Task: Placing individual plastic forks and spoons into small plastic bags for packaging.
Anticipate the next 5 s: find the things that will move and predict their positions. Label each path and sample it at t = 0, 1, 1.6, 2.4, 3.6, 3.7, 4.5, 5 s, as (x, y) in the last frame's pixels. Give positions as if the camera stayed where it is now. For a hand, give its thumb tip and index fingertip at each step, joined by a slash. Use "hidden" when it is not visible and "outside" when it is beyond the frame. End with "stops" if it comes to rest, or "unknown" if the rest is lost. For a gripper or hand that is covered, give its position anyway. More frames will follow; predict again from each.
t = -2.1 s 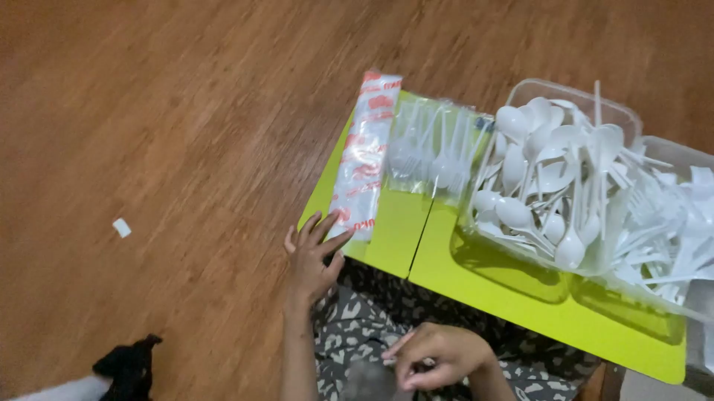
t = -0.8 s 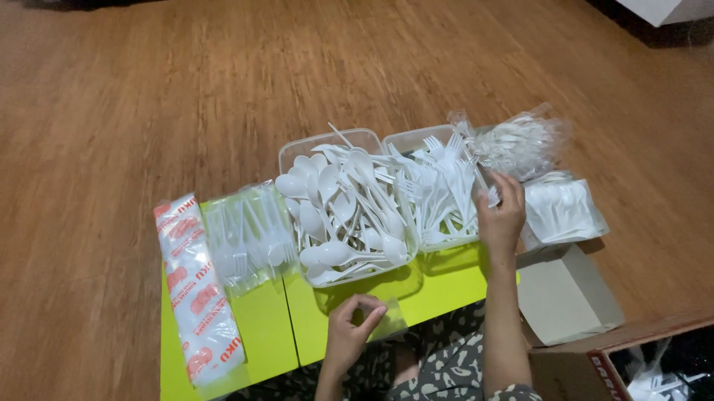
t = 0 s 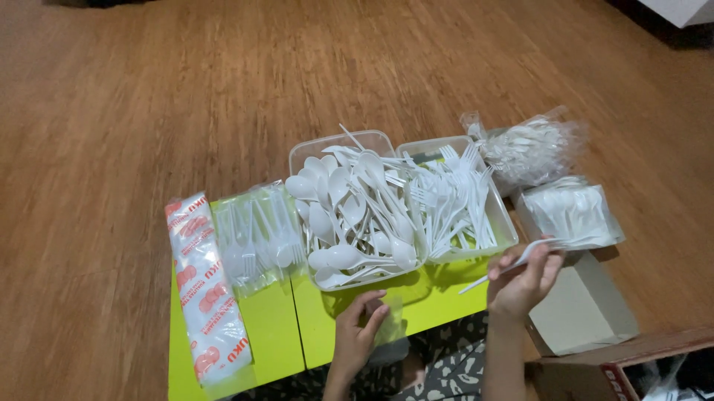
clear tub of white forks: (455, 198) (457, 199) (457, 200) (444, 177) (436, 169) stops
white plastic fork: (511, 264) (449, 260) (450, 262) (442, 234) (439, 228) (440, 230) (447, 282) (443, 269)
left hand: (386, 311)/(385, 296) (387, 311)/(386, 299) (386, 312)/(386, 299) (387, 312)/(385, 300) (380, 300)/(373, 280) (384, 304)/(378, 284) (395, 321)/(400, 310) (393, 319)/(400, 313)
right hand: (545, 247)/(546, 234) (454, 273)/(458, 240) (451, 262)/(460, 245) (443, 237)/(448, 224) (435, 232)/(436, 207) (435, 233)/(437, 209) (442, 280)/(429, 286) (421, 281)/(421, 273)

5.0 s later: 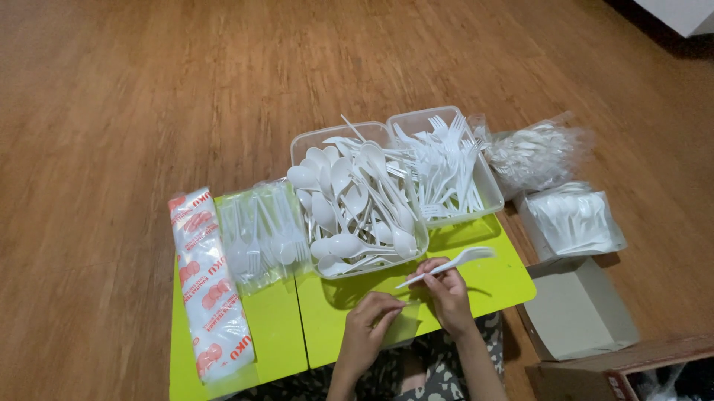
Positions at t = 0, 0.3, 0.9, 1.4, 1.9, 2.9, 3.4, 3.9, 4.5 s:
white plastic fork: (448, 266) (444, 257) (442, 261) (427, 264) (421, 279) (405, 316) (405, 317) (402, 328) (402, 315)
white plastic spoon: hidden hidden hidden hidden hidden (367, 249) (367, 249) (367, 250) (408, 229)
left hand: (397, 314)/(404, 308) (397, 314)/(405, 309) (399, 315)/(399, 291) (407, 318)/(399, 309) (403, 316)/(382, 282) stops
right hand: (426, 278)/(425, 270) (426, 278)/(421, 266) (424, 280)/(419, 267) (415, 289)/(409, 273) (409, 304)/(406, 296) (410, 294)/(406, 278) (408, 250)/(411, 233) (364, 268)/(368, 245) (408, 237)/(407, 227)

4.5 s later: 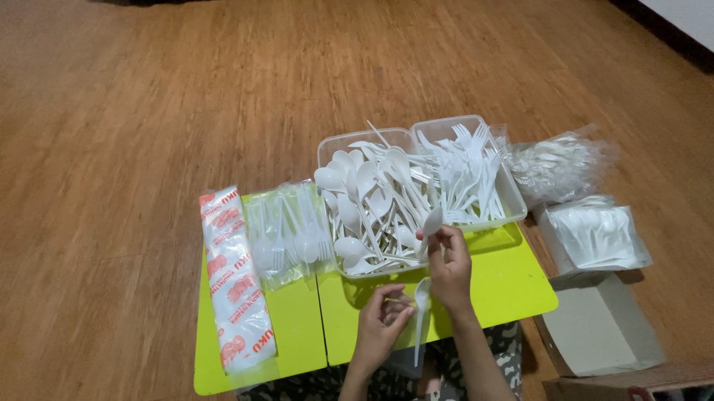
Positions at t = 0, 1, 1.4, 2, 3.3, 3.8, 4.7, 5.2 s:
white plastic fork: (421, 317) (419, 315) (425, 334) (427, 338) (420, 345) (416, 344) (415, 348) (415, 337)
white plastic spoon: (430, 232) (472, 234) (483, 268) (466, 274) (426, 302) (414, 307) (410, 339) (420, 313)
left hand: (413, 313)/(403, 289) (413, 312)/(404, 287) (422, 326)/(421, 314) (421, 323)/(420, 316) (418, 327)/(413, 295) (415, 321)/(409, 292) (410, 311)/(400, 287) (425, 335)/(424, 307)
right hand: (430, 240)/(429, 230) (465, 234)/(469, 228) (481, 272)/(476, 264) (468, 274)/(458, 274) (424, 308)/(447, 272) (430, 300)/(436, 279) (416, 309)/(417, 299) (446, 294)/(451, 286)

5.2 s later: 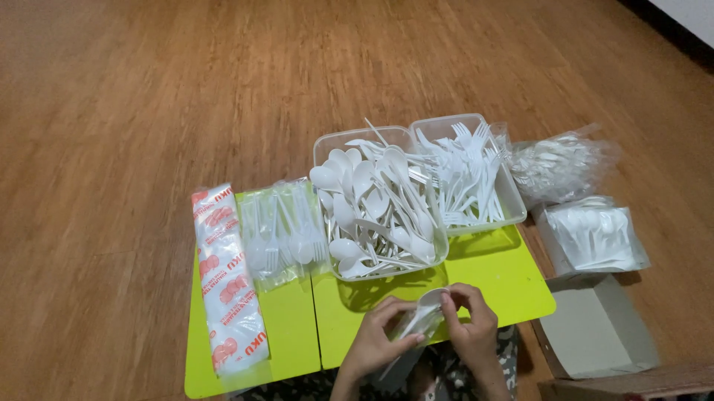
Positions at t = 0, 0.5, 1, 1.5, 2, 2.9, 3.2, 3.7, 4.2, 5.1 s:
small clear plastic bag: (411, 340) (416, 342) (410, 352) (415, 369) (419, 372) (401, 309) (343, 326) (313, 330) (254, 282) (250, 238)
white plastic fork: (411, 343) (418, 349) (413, 356) (421, 372) (424, 380) (399, 304) (351, 309) (317, 319) (270, 275) hidden
white plastic spoon: (416, 319) (422, 319) (411, 332) (410, 347) (412, 356) (393, 301) (333, 330) (307, 334) (249, 281) hidden
left hand: (421, 341)/(420, 312) (419, 342)/(421, 317) (418, 341)/(421, 317) (417, 356)/(427, 326) (419, 374)/(421, 358) (366, 377)/(372, 340) (334, 373)/(343, 334) (327, 361)/(321, 319) (271, 313)/(261, 274) (287, 249)/(273, 233)
right hand: (443, 299)/(448, 290) (454, 303)/(460, 302) (437, 323)/(440, 301) (442, 339)/(433, 326) (443, 358)/(436, 330) (443, 355)/(439, 331) (381, 383)/(363, 362) (361, 391)/(349, 368) (340, 359)/(332, 346) (338, 355)/(332, 345)

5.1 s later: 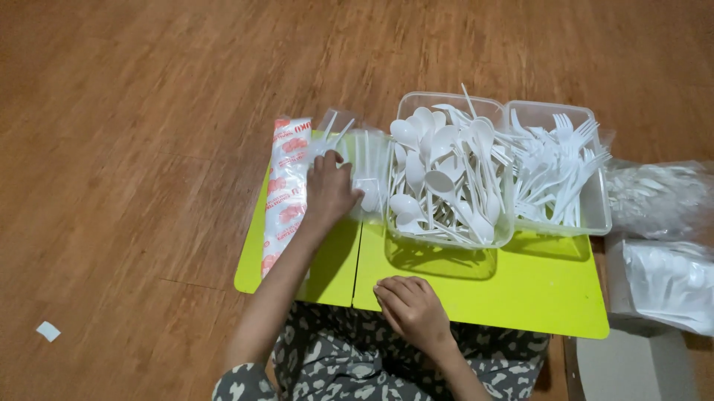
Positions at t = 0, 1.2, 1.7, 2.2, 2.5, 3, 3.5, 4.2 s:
small clear plastic bag: hidden hidden hidden (343, 399) (357, 313) (370, 291) stops
left hand: (356, 192)/(347, 174) (305, 256)/(299, 229) (302, 263)/(297, 248) (296, 257)/(292, 248) (285, 243)/(283, 232) (287, 298)/(282, 253) (287, 277)/(280, 258) (273, 290)/(241, 290)
right hand: (380, 299)/(378, 287) (375, 295)/(375, 282) (304, 299)/(302, 295) (342, 371)/(338, 371) (384, 275)/(381, 269) (386, 260)/(382, 256) (382, 263)/(379, 259) (383, 266)/(380, 261)

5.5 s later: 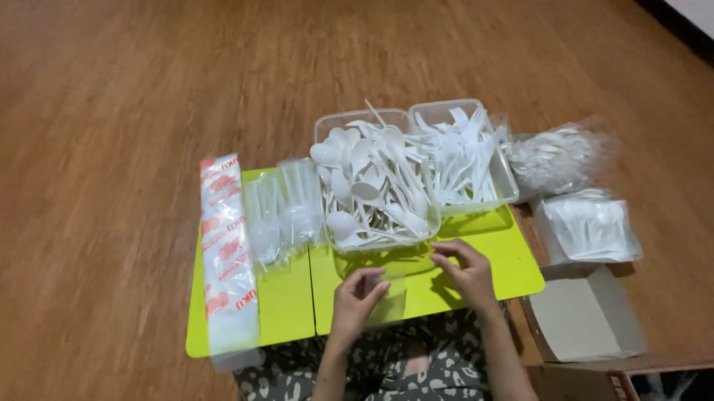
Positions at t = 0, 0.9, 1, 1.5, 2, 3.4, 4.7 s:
small clear plastic bag: (386, 303) (391, 300) (391, 300) (394, 309) (394, 329) (383, 334) (384, 317)
white plastic fork: hidden (468, 194) (475, 191) (470, 250) (454, 277) (408, 302) (408, 300)
left hand: (387, 288)/(385, 275) (390, 290)/(387, 291) (391, 291)/(387, 291) (397, 298)/(398, 285) (404, 309)/(405, 304) (392, 302)/(371, 260) (390, 303)/(403, 288)
right hand: (433, 260)/(433, 246) (464, 196)/(459, 183) (478, 192)/(468, 186) (485, 262)/(527, 242) (462, 282)/(480, 250) (425, 285)/(420, 261) (432, 278)/(424, 261)

